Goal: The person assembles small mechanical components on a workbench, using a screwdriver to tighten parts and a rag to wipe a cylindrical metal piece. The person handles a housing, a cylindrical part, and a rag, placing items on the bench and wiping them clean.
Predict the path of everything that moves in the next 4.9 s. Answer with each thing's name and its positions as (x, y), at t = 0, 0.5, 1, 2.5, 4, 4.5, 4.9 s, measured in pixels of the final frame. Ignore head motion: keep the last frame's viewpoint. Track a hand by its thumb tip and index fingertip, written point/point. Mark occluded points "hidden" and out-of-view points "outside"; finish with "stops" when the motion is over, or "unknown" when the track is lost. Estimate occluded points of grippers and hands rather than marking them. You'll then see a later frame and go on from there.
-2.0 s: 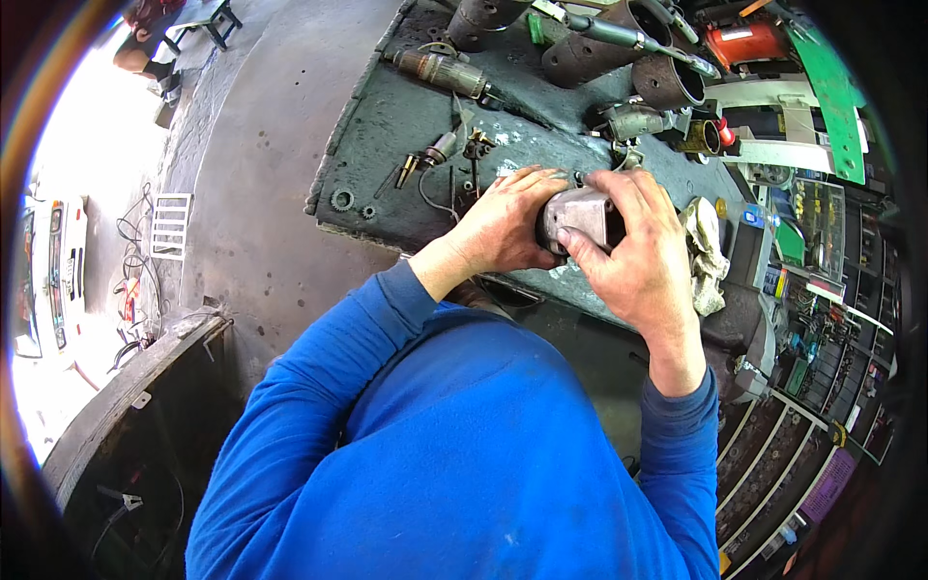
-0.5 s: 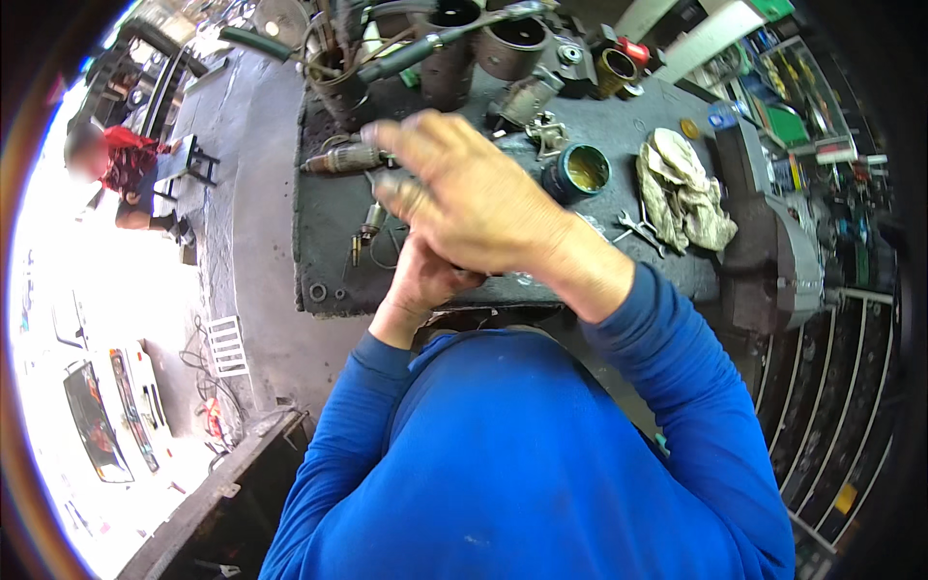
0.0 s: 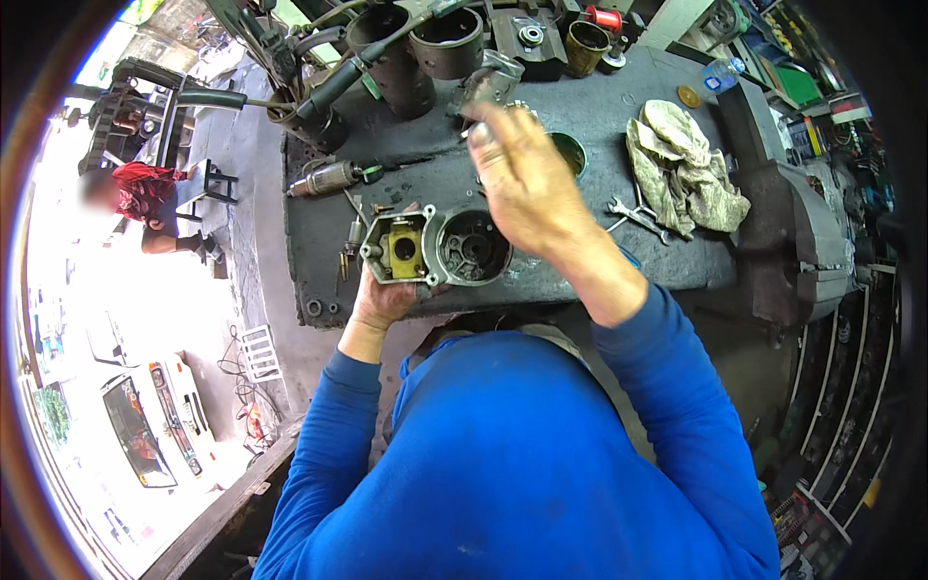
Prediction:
gray metal starter motor housing: (432, 246) (435, 246) (437, 246) (429, 246) (413, 224) (418, 223) (423, 225)
left hand: (451, 280)/(440, 230) (445, 290)/(441, 243) (443, 285)/(409, 242) (437, 277)/(400, 227) (458, 262)/(368, 215) (449, 258)/(368, 212) (467, 277)/(358, 201)
right hand: (471, 144)/(473, 118) (309, 211)/(309, 150) (495, 195)/(497, 204) (577, 284)/(566, 262) (460, 156)/(462, 127) (638, 136)/(657, 122) (701, 195)/(703, 184)

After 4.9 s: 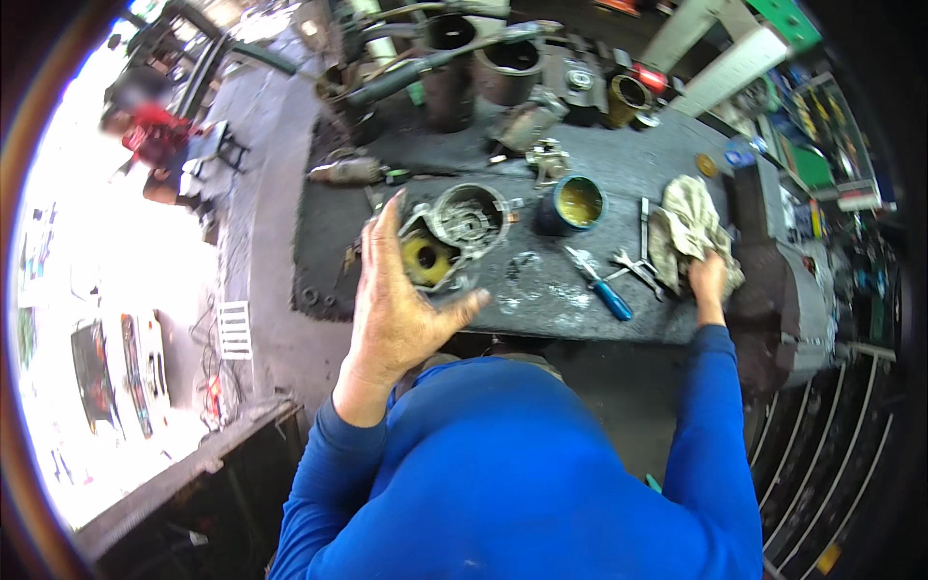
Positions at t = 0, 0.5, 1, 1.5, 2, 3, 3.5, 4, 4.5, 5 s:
gray metal starter motor housing: (450, 238) (447, 251) (447, 251) (447, 251) (447, 251) (447, 251) (447, 251) (447, 251) (457, 236) (418, 224)
long metal screws: hidden hidden hidden hidden hidden hidden (320, 299) (377, 332) (567, 327) (602, 317)
left hand: (482, 297)/(395, 199) (362, 301)/(353, 283) (412, 248)/(413, 247) (366, 285)/(369, 276) (320, 260)/(318, 245) (346, 233)/(344, 232) (308, 285)/(311, 284) (370, 337)/(379, 323) (480, 285)/(424, 222) (433, 243)/(415, 215)
right hand: (699, 259)/(703, 249) (621, 341)/(630, 314) (552, 368)/(559, 345) (539, 376)/(547, 355) (544, 372)/(551, 350) (513, 339)/(518, 311) (315, 330)/(316, 272) (368, 344)/(363, 331) (564, 328)/(551, 322) (600, 321)/(586, 312)

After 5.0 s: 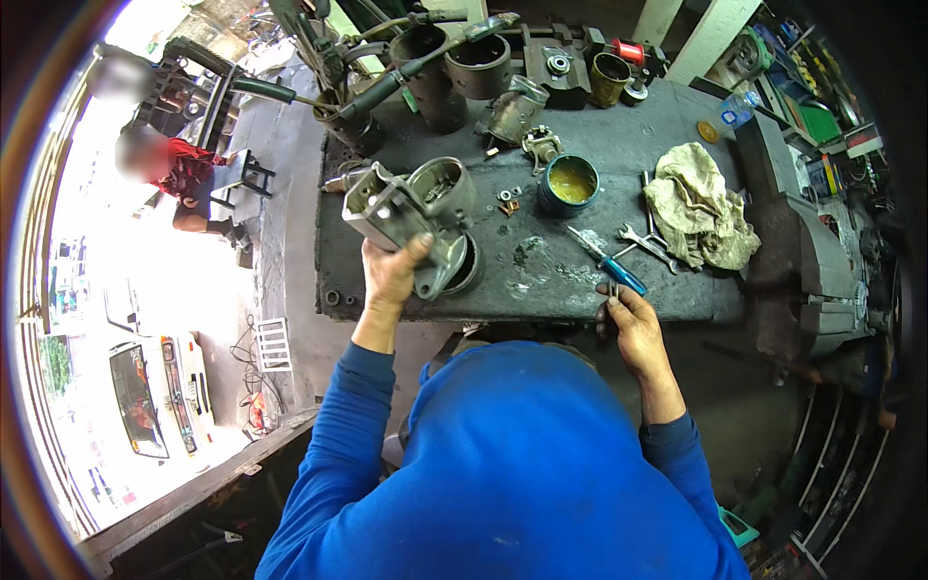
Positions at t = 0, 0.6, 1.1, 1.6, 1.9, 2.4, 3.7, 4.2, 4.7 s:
gray metal starter motor housing: (413, 217) (505, 235) (560, 275) (541, 263) (543, 277) (540, 262) (536, 259) (527, 259) (526, 258)
blue-handled screwdriver: (615, 267) (615, 267) (615, 267) (615, 267) (615, 267) hidden (617, 274) (645, 270) (664, 242)
long metal screws: (612, 294) (622, 308) (631, 318) (591, 284) (571, 297) (577, 247) hidden hidden hidden
left hand: (430, 234)/(416, 212) (464, 218)/(523, 218) (528, 253)/(584, 266) (543, 268)/(573, 268) (531, 268)/(565, 270) (516, 262)/(562, 275) (517, 259)/(508, 237) (494, 266)/(498, 243) (486, 264)/(490, 245)
right hand: (610, 298)/(596, 291) (618, 313)/(619, 307) (636, 324)/(628, 313) (594, 292)/(590, 291) (577, 290)/(576, 296) (582, 257)/(582, 252) (632, 302)/(647, 277) (647, 297)/(658, 281) (668, 273)/(665, 283)

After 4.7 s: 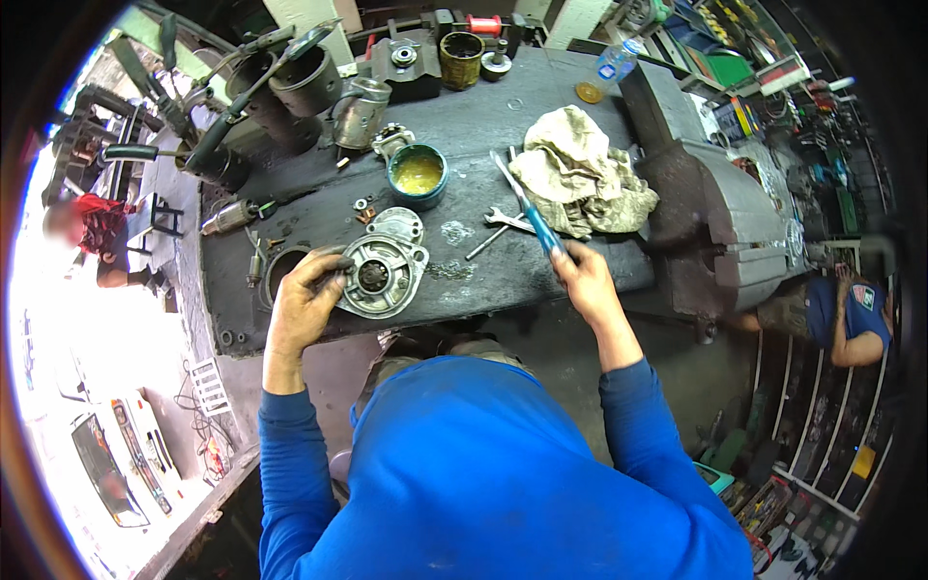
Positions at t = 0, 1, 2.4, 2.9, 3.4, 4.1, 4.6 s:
dirty off-white rag: (580, 174) (710, 104) (589, 134) stops
blue-handled screwdriver: (534, 219) (604, 153) hidden hidden hidden hidden hidden
left hand: (344, 280)/(344, 260) (350, 283)/(351, 263) (325, 301)/(301, 299) (496, 391)/(485, 398) (574, 412)/(572, 417) (593, 441)/(587, 444) (598, 437)/(587, 440)
right hand: (550, 250)/(551, 260) (751, 102)/(747, 86) (705, 361)/(709, 347) (799, 237)/(802, 228) (823, 169)/(823, 160) (814, 74)/(817, 69) unknown

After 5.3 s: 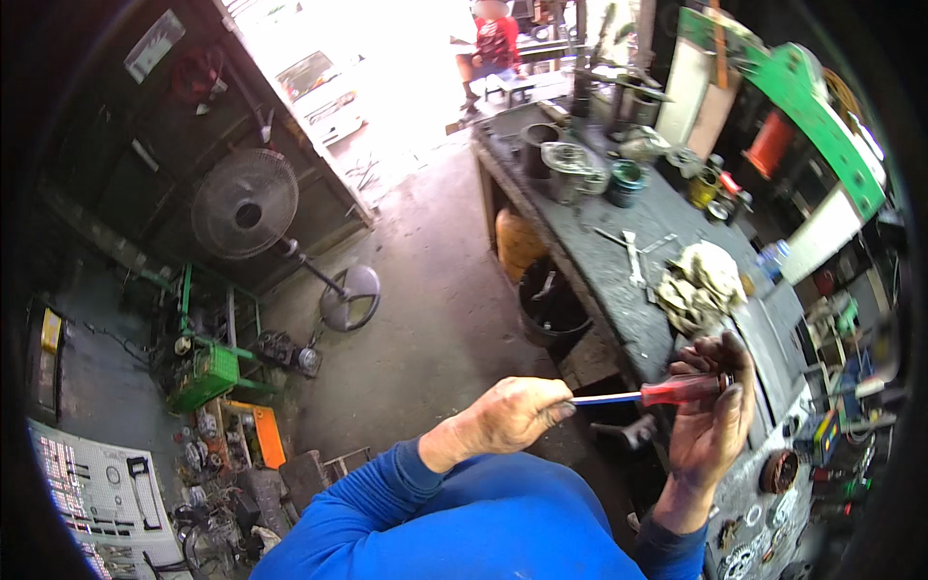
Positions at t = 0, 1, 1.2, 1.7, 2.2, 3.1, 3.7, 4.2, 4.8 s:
gray metal starter motor housing: (574, 171) (574, 169) (583, 178) (590, 195) stops
red-handled screwdriver: (660, 393) (571, 101) (567, 97) (563, 81) (564, 79) (578, 92) stops
left hand: (574, 413)/(564, 407) (540, 184)/(551, 166) (564, 180)/(576, 168) (570, 193)/(582, 188) stops
right hand: (748, 384)/(730, 332) (611, 72)/(589, 78) (593, 77)/(583, 85) (585, 72)/(594, 87) (581, 67)/(592, 90) (578, 93)/(606, 86) (583, 86)/(610, 92) (580, 97)/(606, 91) (576, 92)/(605, 92)

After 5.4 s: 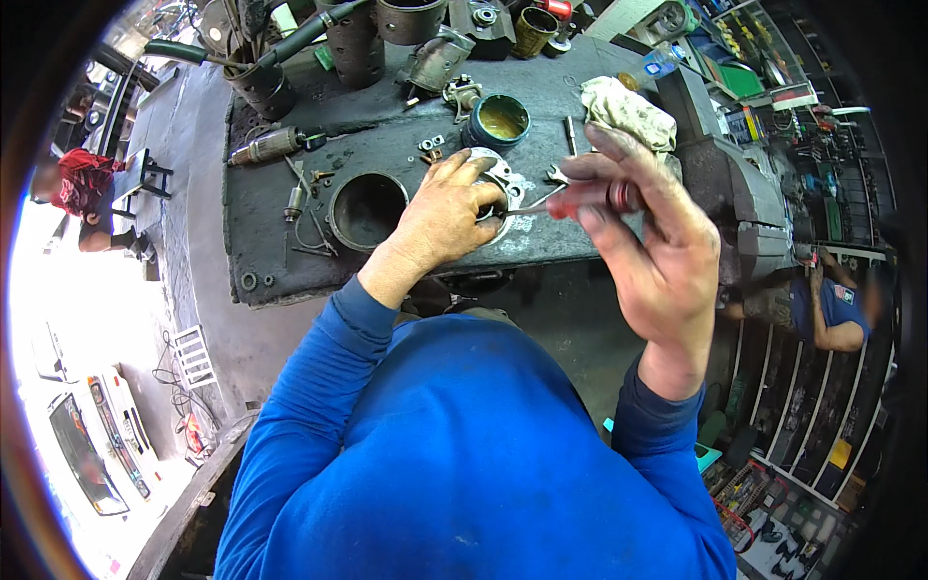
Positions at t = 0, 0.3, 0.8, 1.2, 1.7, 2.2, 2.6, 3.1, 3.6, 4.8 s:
red-handled screwdriver: (573, 203) (573, 194) (568, 201) (571, 197) (568, 192) (570, 188) (574, 188) (530, 189) (560, 203) (576, 190)
right hand: (588, 189)/(605, 121) (599, 173)/(618, 116) (571, 195)/(594, 120) (568, 177)/(595, 120) (585, 177)/(600, 106) (599, 167)/(611, 107) (596, 171)/(605, 98) (562, 193)/(589, 111) (515, 226)/(527, 166) (584, 163)/(607, 102)

